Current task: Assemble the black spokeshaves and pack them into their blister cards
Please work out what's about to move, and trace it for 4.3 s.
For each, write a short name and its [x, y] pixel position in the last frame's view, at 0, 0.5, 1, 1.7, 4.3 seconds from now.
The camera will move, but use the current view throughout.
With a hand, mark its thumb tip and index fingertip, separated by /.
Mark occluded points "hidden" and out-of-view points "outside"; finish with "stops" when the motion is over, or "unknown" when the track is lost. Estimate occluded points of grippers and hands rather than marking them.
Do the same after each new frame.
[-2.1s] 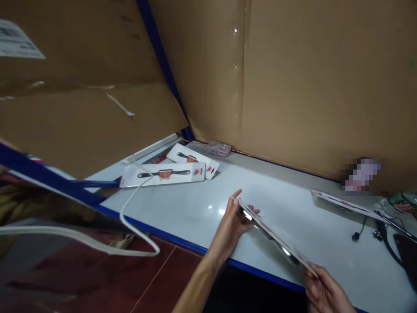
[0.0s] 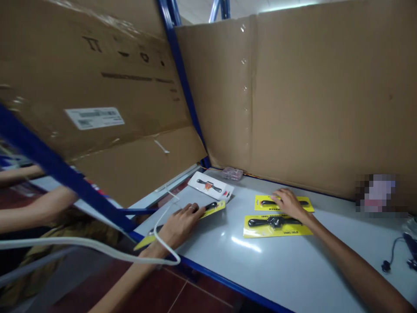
black spokeshave in yellow blister card: [283, 203] [293, 218] stops
black spokeshave in yellow blister card: [182, 223] [270, 199] [285, 202] stops
black spokeshave in yellow blister card: [210, 185] [210, 185] [210, 185] [210, 202] [285, 191]
left hand: [192, 218]/[204, 213] [275, 202]/[279, 201] [255, 192]/[263, 187] [218, 201]/[222, 203] unknown
right hand: [273, 197]/[273, 197] [308, 208]/[302, 208] [316, 207]/[314, 210] [318, 205]/[321, 217] [320, 197]/[314, 194]

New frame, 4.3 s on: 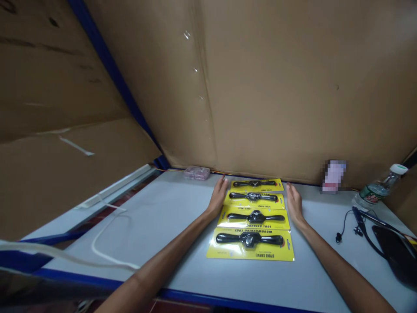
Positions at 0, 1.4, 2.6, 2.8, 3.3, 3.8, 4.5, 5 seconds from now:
black spokeshave in yellow blister card: [250, 242] [250, 242] [250, 242] [250, 242] [250, 242] [250, 241] [291, 246] [289, 244]
black spokeshave in yellow blister card: [255, 218] [255, 218] [255, 218] [255, 218] [255, 218] [254, 219] [239, 226] [170, 240]
black spokeshave in yellow blister card: [253, 199] [253, 199] [253, 199] [253, 199] [253, 199] [255, 198] [244, 205] [187, 212]
black spokeshave in yellow blister card: [255, 184] [255, 184] [255, 184] [255, 184] [255, 184] [255, 184] [247, 190] [197, 195]
right hand: [288, 187]/[283, 184] [287, 188]/[282, 182] [285, 213]/[282, 216] [281, 213]/[281, 219] [282, 210]/[281, 216] [271, 243]/[268, 243] [315, 239]/[301, 242] [311, 240]/[298, 239]

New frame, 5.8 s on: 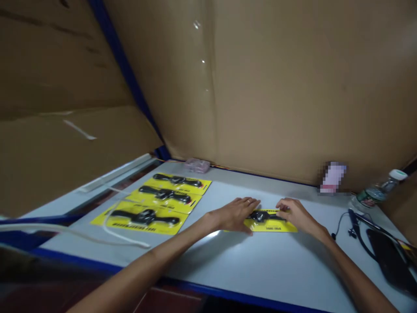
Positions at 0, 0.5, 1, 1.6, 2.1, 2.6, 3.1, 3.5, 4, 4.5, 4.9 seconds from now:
black spokeshave in yellow blister card: [261, 219] [260, 217] [259, 218] [261, 220] [259, 219] [260, 219] [252, 218] [248, 211] [245, 206] [248, 210] [247, 211]
left hand: [253, 235]/[262, 205] [257, 229]/[261, 206] [258, 229]/[265, 208] [258, 229]/[263, 211] [258, 228]/[262, 212] [258, 227]/[261, 215] [262, 235]/[268, 209] [256, 219]/[262, 200] [252, 211]/[258, 193] [255, 217]/[264, 198] [255, 216]/[262, 198]
right hand: [280, 211]/[277, 211] [292, 230]/[289, 217] [291, 235]/[290, 217] [290, 227]/[289, 213] [296, 218]/[293, 218] [296, 218]/[297, 220] [290, 211]/[290, 207] [286, 202]/[284, 209] [304, 192]/[291, 196] [286, 203]/[281, 210] [287, 202]/[283, 210]

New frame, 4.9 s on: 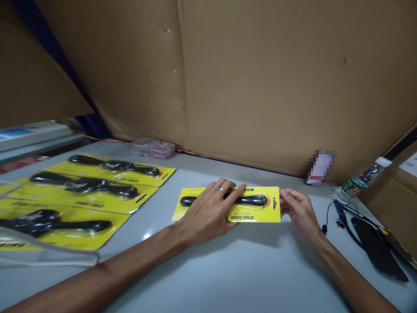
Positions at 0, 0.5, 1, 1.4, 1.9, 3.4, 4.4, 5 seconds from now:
black spokeshave in yellow blister card: [227, 204] [226, 204] [223, 205] [222, 209] [233, 206] [237, 208] [246, 206] [246, 196]
left hand: [238, 211]/[248, 187] [237, 211]/[247, 187] [234, 215]/[247, 191] [240, 220]/[246, 196] [245, 226]/[245, 198] [244, 226]/[244, 200] [217, 222]/[229, 197] [228, 200]/[232, 199]
right hand: [281, 190]/[274, 201] [279, 192]/[274, 202] [275, 208]/[273, 211] [273, 207]/[273, 212] [274, 204]/[274, 207] [278, 205]/[279, 207] [283, 205]/[284, 205] [281, 199]/[279, 198]

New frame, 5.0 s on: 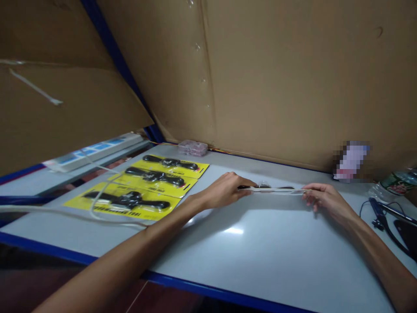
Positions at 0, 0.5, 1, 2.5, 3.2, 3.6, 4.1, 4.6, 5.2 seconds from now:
black spokeshave in yellow blister card: [268, 189] [252, 208] [246, 201] stops
left hand: [252, 191]/[256, 191] [264, 203]/[263, 185] [264, 215]/[256, 199] stops
right hand: [304, 193]/[302, 192] [294, 198]/[303, 206] [288, 202]/[300, 210] [289, 205]/[297, 212] [293, 207]/[300, 211] [292, 207]/[298, 207] [292, 201]/[296, 206] [292, 207]/[298, 209] [292, 208]/[297, 210]

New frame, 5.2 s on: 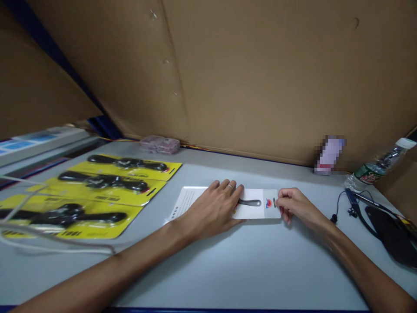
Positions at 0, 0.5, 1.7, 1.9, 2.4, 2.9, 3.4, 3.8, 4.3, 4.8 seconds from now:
black spokeshave in yellow blister card: [225, 203] [225, 203] [225, 206] [223, 204] [234, 206] [230, 207] [230, 219] [219, 239] [220, 238] [223, 237]
left hand: [245, 216]/[239, 199] [247, 217]/[238, 200] [247, 218]/[239, 199] [246, 214]/[237, 197] [253, 212]/[254, 210] [250, 209]/[238, 224] [252, 213]/[240, 234] [250, 207]/[249, 250] [250, 207]/[257, 240] [252, 205]/[258, 239]
right hand: [275, 205]/[280, 207] [276, 196]/[280, 202] [277, 205]/[280, 207] [276, 198]/[280, 201] [291, 178]/[285, 199] [284, 197]/[289, 198] [289, 200]/[285, 213] [289, 199]/[286, 209] [290, 199]/[286, 210] [287, 196]/[284, 203]

